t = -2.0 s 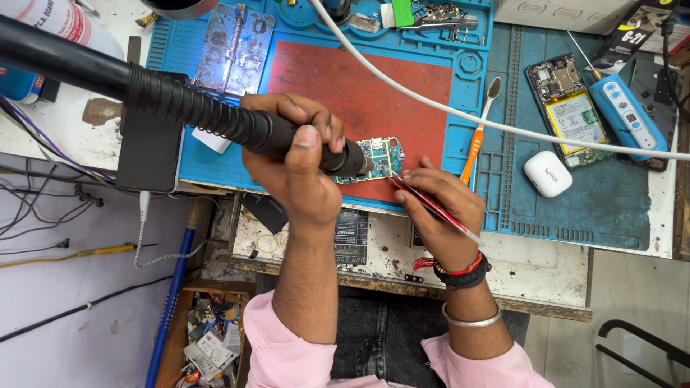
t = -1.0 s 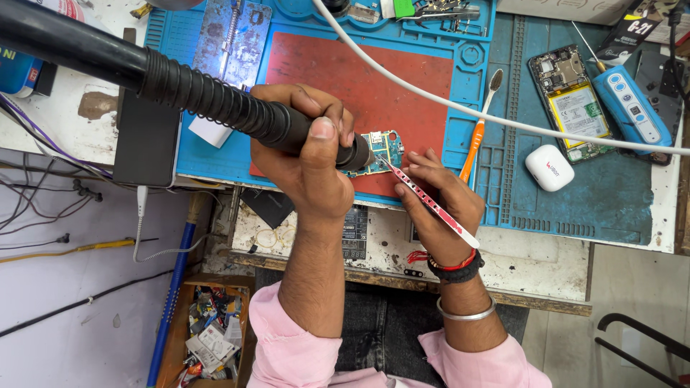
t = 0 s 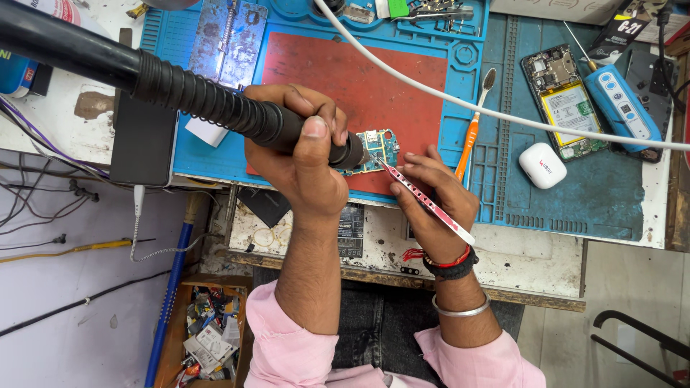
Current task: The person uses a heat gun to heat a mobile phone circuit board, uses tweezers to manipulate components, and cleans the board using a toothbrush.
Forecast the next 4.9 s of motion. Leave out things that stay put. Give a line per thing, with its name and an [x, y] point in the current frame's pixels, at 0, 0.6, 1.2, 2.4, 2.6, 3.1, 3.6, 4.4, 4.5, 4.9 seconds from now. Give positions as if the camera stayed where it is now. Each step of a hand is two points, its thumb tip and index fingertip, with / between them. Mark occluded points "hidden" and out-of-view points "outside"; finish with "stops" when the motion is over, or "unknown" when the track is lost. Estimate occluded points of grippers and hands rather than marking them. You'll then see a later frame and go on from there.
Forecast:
black heat gun: [262, 123] [247, 131] [247, 137] [242, 141] [243, 139] [242, 143] [247, 134] [246, 132] [245, 128] [238, 130]
red and silver tweezers: [425, 200] [422, 201] [400, 217] [395, 216] [392, 211] [421, 210] [412, 200] [408, 205] [407, 206] [393, 217]
left hand: [317, 119]/[303, 111] [294, 123]/[282, 116] [289, 128]/[278, 121] [285, 129]/[273, 126] [288, 129]/[274, 125] [285, 130]/[272, 124] [290, 122]/[274, 117] [292, 119]/[278, 114] [292, 117]/[279, 113] [287, 120]/[269, 111]
right hand: [391, 182]/[404, 166] [389, 182]/[396, 171] [371, 185]/[375, 182] [374, 182]/[375, 185] [372, 175]/[377, 178] [399, 182]/[403, 170] [386, 181]/[390, 171] [383, 184]/[391, 183] [381, 184]/[388, 183] [370, 188]/[374, 186]

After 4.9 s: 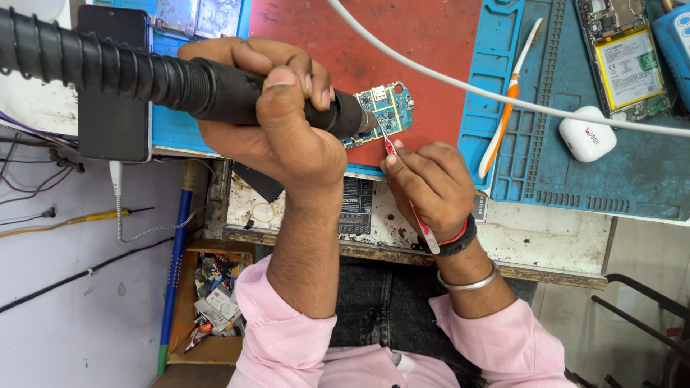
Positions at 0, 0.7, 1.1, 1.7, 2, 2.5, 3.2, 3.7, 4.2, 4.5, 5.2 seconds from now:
black heat gun: [216, 92] [215, 91] [218, 81] [215, 75] [218, 68] [221, 66] [215, 60] [215, 62] [217, 62] [226, 44] [233, 48]
red and silver tweezers: [411, 194] [430, 185] [417, 188] [432, 181] [416, 185] [405, 185] [435, 173] [424, 179] [423, 182] [408, 180] [417, 169]
left hand: [281, 77]/[257, 64] [277, 74]/[253, 62] [281, 69]/[261, 60] [278, 61]/[260, 57] [281, 57]/[263, 49] [281, 51]/[263, 49] [279, 49]/[268, 51] [276, 46]/[265, 50] [278, 45]/[271, 51] [285, 33]/[284, 43] [292, 30]/[297, 51]
right hand: [384, 158]/[390, 157] [399, 153]/[410, 151] [389, 157]/[399, 153] [403, 150]/[414, 155] [387, 154]/[398, 153] [382, 152]/[392, 150] [405, 147]/[429, 126] [395, 144]/[407, 142] [395, 145]/[404, 147] [384, 146]/[394, 148] [399, 139]/[403, 136]

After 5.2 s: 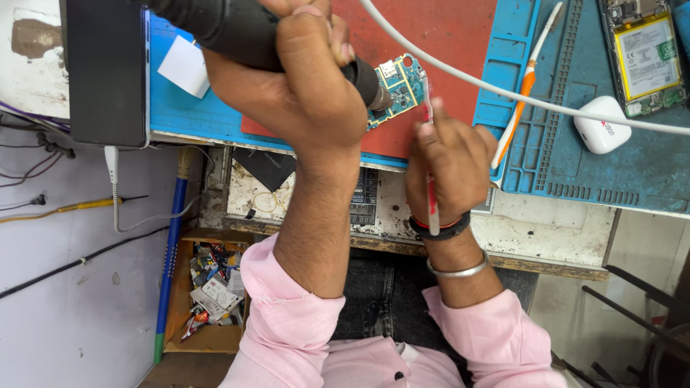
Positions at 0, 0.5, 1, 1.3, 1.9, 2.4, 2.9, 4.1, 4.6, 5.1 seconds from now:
black heat gun: [241, 30] [200, 36] [210, 41] [212, 45] [209, 46] [208, 58] [192, 71] [190, 94] [200, 92] [209, 92]
red and silver tweezers: [430, 162] [429, 176] [424, 175] [427, 179] [417, 177] [423, 169] [523, 125] [502, 144] [457, 174] [443, 180]
left hand: [305, 11]/[311, 35] [273, 16]/[277, 30] [280, 19]/[288, 36] [282, 22]/[286, 39] [276, 32]/[265, 34] [273, 41]/[259, 42] [253, 57]/[237, 53] [252, 81]/[229, 71] [261, 81]/[239, 72] [271, 81]/[248, 69]
right hand: [411, 130]/[417, 127] [403, 137]/[412, 131] [401, 136]/[410, 139] [404, 137]/[412, 142] [393, 138]/[405, 136] [409, 136]/[415, 133] [473, 104]/[494, 85] [470, 113]/[463, 91] [423, 153]/[428, 143] [413, 159]/[416, 151]

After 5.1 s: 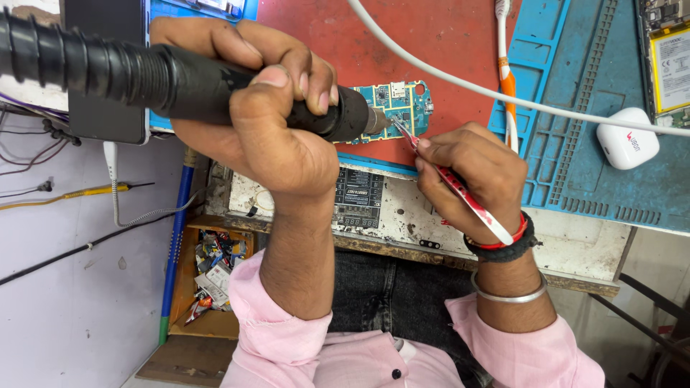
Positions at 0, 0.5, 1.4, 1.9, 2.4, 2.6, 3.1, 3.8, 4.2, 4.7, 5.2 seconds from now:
black heat gun: [201, 87] [209, 75] [196, 81] [202, 67] [208, 68] [206, 72] [202, 78] [211, 79] [208, 77] [210, 74] [216, 79]
red and silver tweezers: [453, 183] [436, 186] [459, 178] [441, 186] [445, 189] [447, 185] [440, 187] [445, 182] [444, 187] [448, 184] [435, 185]
left hand: [269, 76]/[244, 62] [281, 62]/[256, 54] [267, 69]/[244, 53] [279, 57]/[258, 56] [277, 54]/[257, 45] [277, 63]/[256, 52] [273, 66]/[250, 56] [279, 67]/[257, 51] [279, 65]/[256, 53] [283, 66]/[257, 51] [285, 68]/[258, 49]
right hand: [422, 159]/[426, 152] [418, 147]/[420, 146] [431, 164]/[428, 146] [410, 153]/[417, 155] [413, 151]/[422, 147] [412, 160]/[421, 155] [414, 151]/[420, 149] [421, 143]/[427, 142] [409, 156]/[419, 155] [414, 150]/[424, 149] [407, 147]/[414, 149]

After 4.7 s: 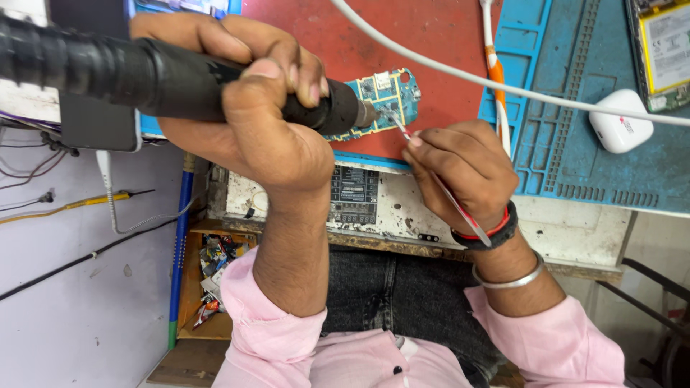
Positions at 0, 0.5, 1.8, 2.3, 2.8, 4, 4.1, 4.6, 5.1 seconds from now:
black heat gun: [183, 83] [189, 87] [183, 89] [193, 91] [193, 87] [177, 73] [176, 73] [169, 72] [125, 94]
red and silver tweezers: [439, 181] [426, 183] [426, 180] [428, 180] [427, 179] [444, 167] [441, 169] [462, 178] [497, 179]
left hand: [257, 71]/[229, 57] [259, 73]/[230, 56] [257, 73]/[224, 56] [256, 73]/[220, 54] [262, 72]/[226, 54] [226, 50]/[210, 46] [226, 50]/[209, 45] [209, 35]/[172, 21] [157, 103]/[88, 53]
right hand: [403, 148]/[412, 147] [397, 145]/[403, 147] [396, 146]/[404, 143] [395, 146]/[402, 143] [394, 148]/[400, 143] [403, 147]/[412, 137] [402, 149]/[412, 138] [427, 144]/[435, 134] [462, 143]/[487, 130]

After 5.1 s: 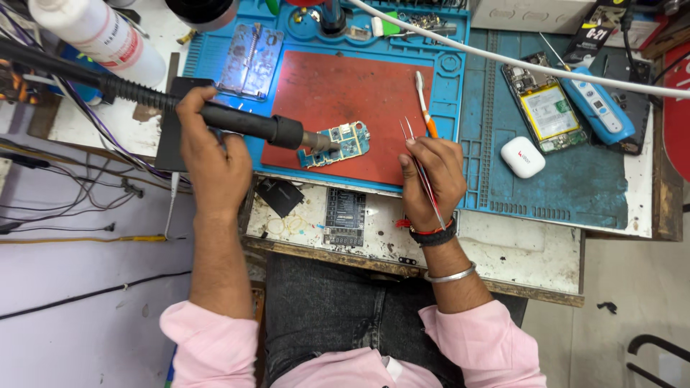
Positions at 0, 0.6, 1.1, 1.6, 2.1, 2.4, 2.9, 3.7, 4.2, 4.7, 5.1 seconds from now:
black heat gun: [216, 116] outside hidden hidden hidden hidden hidden hidden hidden hidden hidden
red and silver tweezers: [423, 175] [414, 189] [395, 181] [382, 156] [391, 169] [383, 167] [384, 176] [412, 95] [427, 52] stops
teal phone circuit board: [334, 145] [334, 145] [334, 145] [334, 145] [334, 145] [334, 145] [334, 145] [345, 144] [346, 144] [348, 143] [351, 146]
orange and white toothbrush: [431, 127] [431, 127] [431, 127] [431, 127] [431, 127] [431, 127] [431, 127] [431, 127] [428, 137] [380, 186] [368, 179]
left hand: [228, 127]/[209, 93] outside outside outside outside outside [318, 169]/[297, 123] [330, 172]/[313, 117] [322, 164]/[315, 122] [320, 162]/[311, 120] [318, 161]/[314, 125]
right hand: [399, 154]/[410, 143] [398, 165]/[403, 155] [383, 162]/[389, 150] [372, 145]/[377, 132] [375, 150]/[378, 136] [374, 152]/[373, 135] [369, 164]/[376, 156] [465, 46]/[470, 46] [407, 137]/[421, 129] [369, 202]/[361, 171] [364, 194]/[349, 160]

